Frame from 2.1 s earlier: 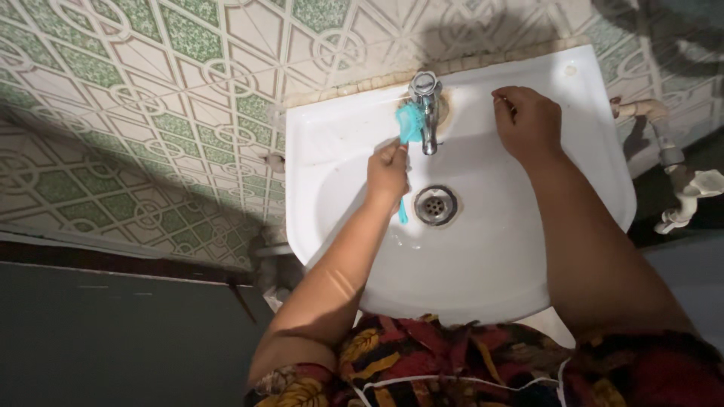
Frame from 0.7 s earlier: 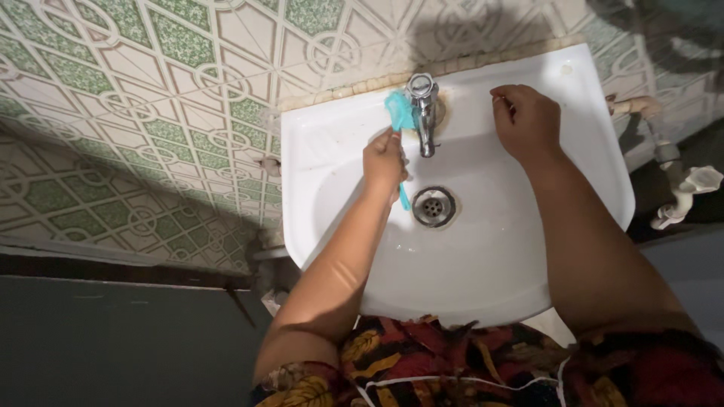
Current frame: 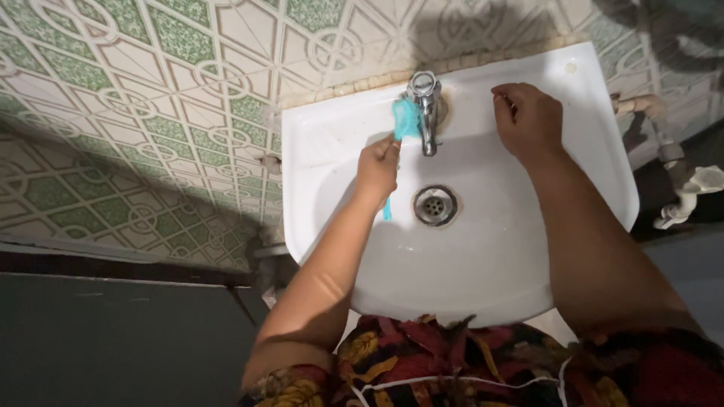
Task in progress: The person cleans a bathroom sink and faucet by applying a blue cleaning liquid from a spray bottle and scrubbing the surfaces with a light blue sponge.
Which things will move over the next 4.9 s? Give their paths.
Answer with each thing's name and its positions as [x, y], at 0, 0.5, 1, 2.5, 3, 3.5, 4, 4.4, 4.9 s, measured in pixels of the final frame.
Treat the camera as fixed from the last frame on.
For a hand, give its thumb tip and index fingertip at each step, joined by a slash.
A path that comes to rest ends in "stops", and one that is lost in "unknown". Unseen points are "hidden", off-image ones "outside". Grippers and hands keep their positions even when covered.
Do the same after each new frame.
light blue scrub brush with handle: [404, 122] [404, 117] [400, 112] [402, 111] [405, 121] [410, 136] [410, 147] stops
left hand: [396, 142]/[403, 137] [397, 128]/[400, 123] [394, 124]/[395, 117] [393, 122]/[391, 114] [397, 145]/[398, 141] [402, 160]/[412, 156] [401, 172]/[410, 168] [403, 166]/[411, 168] [401, 172]/[408, 173]

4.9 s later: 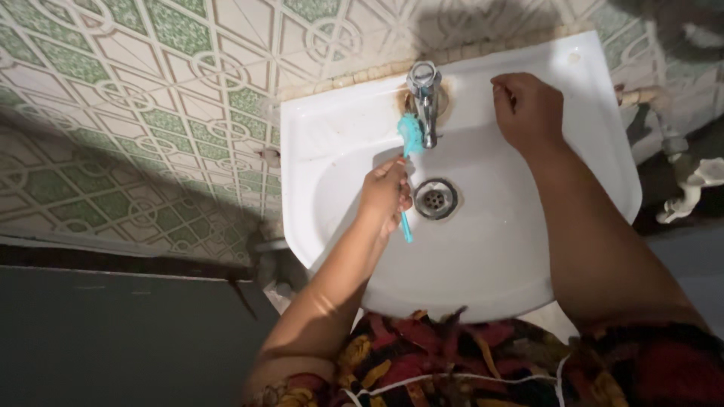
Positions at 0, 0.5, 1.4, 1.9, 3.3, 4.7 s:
light blue scrub brush with handle: [409, 137] [408, 139] [413, 133] [430, 137] [448, 134] [457, 86]
left hand: [400, 165]/[407, 165] [399, 165]/[407, 162] [401, 163]/[403, 152] [394, 169]/[411, 133] [416, 164]/[427, 133] [447, 113]/[441, 99]
right hand: [499, 85]/[495, 81] [499, 85]/[495, 80] [501, 84]/[497, 80] [504, 83]/[502, 77] [513, 80]/[509, 76] [510, 80]/[506, 76]

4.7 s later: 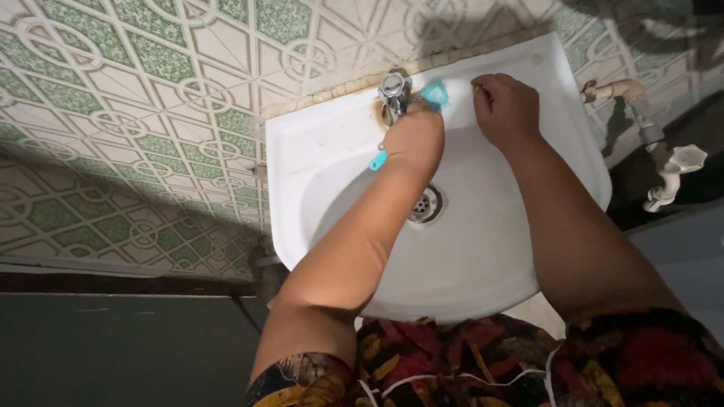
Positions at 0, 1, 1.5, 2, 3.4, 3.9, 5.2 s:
light blue scrub brush with handle: [431, 97] [392, 130] [389, 142] [388, 149] [390, 127] [391, 128] [404, 124]
left hand: [424, 122]/[418, 110] [375, 156]/[376, 140] [374, 166]/[375, 150] [376, 174]/[380, 161] [384, 147]/[392, 147] [385, 151]/[391, 146] [391, 148]/[388, 131]
right hand: [478, 88]/[475, 84] [479, 89]/[476, 86] [475, 90]/[472, 85] [473, 90]/[469, 86] [448, 102]/[442, 98] [446, 109]/[442, 104] [449, 113]/[444, 109]

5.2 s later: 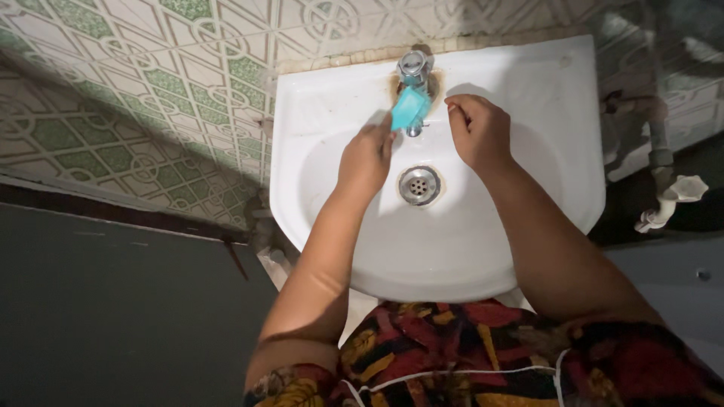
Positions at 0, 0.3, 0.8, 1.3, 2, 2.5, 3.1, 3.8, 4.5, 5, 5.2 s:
light blue scrub brush with handle: [407, 111] [407, 123] [414, 118] [424, 116] [445, 100] [443, 92] [430, 101] [426, 113] [426, 120] [426, 107] [423, 120]
left hand: [391, 134]/[390, 115] [391, 150]/[390, 127] [383, 148]/[394, 114] [398, 157]/[407, 120] [431, 174]/[432, 139] [372, 214]/[371, 189] stops
right hand: [454, 107]/[449, 102] [454, 107]/[451, 102] [457, 105]/[452, 100] [456, 106]/[453, 105] [444, 120]/[439, 128] [454, 111]/[456, 102] [435, 118]/[435, 105] [436, 125]/[435, 116] [436, 130]/[434, 122] [432, 119]/[431, 112] [435, 128]/[432, 121]

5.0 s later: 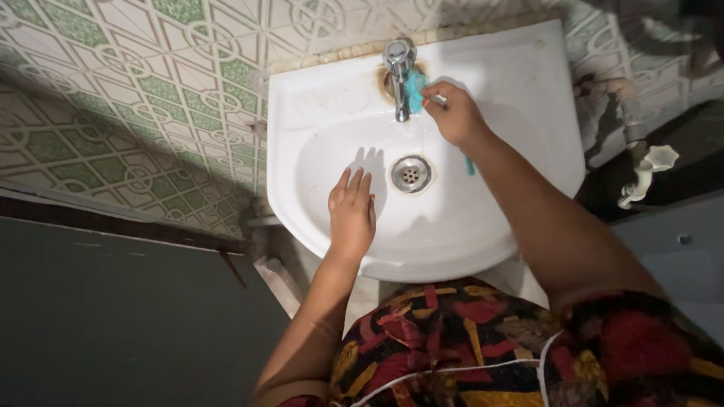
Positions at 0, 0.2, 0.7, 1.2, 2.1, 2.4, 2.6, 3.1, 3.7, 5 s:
light blue scrub brush with handle: [416, 94] [414, 107] [415, 104] [414, 95] [416, 105] [415, 99] [419, 110] [416, 93] [418, 106] [419, 93]
right hand: [424, 105]/[422, 99] [426, 114]/[423, 107] [424, 113]/[424, 106] [423, 107]/[424, 98] [426, 118]/[427, 111] [425, 109]/[425, 102] [430, 120]/[429, 113] [425, 108]/[425, 99] [431, 113]/[429, 107] [426, 106]/[427, 98]

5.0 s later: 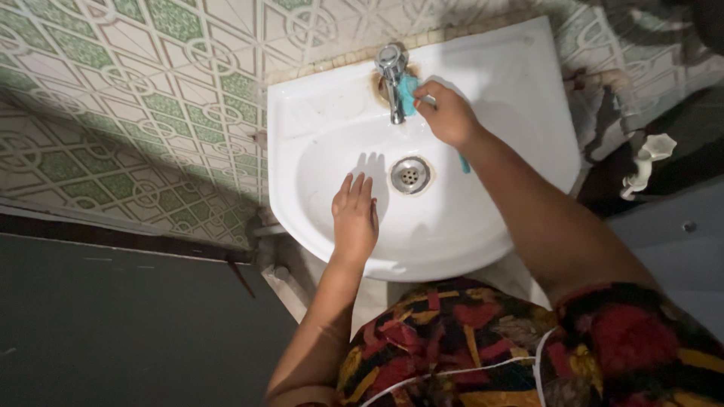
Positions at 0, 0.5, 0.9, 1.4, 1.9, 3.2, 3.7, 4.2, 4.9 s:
light blue scrub brush with handle: [409, 95] [409, 104] [411, 83] [407, 92] [417, 97] [415, 80] [416, 65] [398, 40] [394, 44]
right hand: [417, 107]/[417, 100] [420, 115]/[420, 107] [420, 94]/[418, 91] [419, 110]/[420, 102] [430, 97]/[430, 91] [426, 88]/[424, 84] [424, 70]/[426, 62] [421, 65]/[408, 51] [431, 58]/[422, 51]

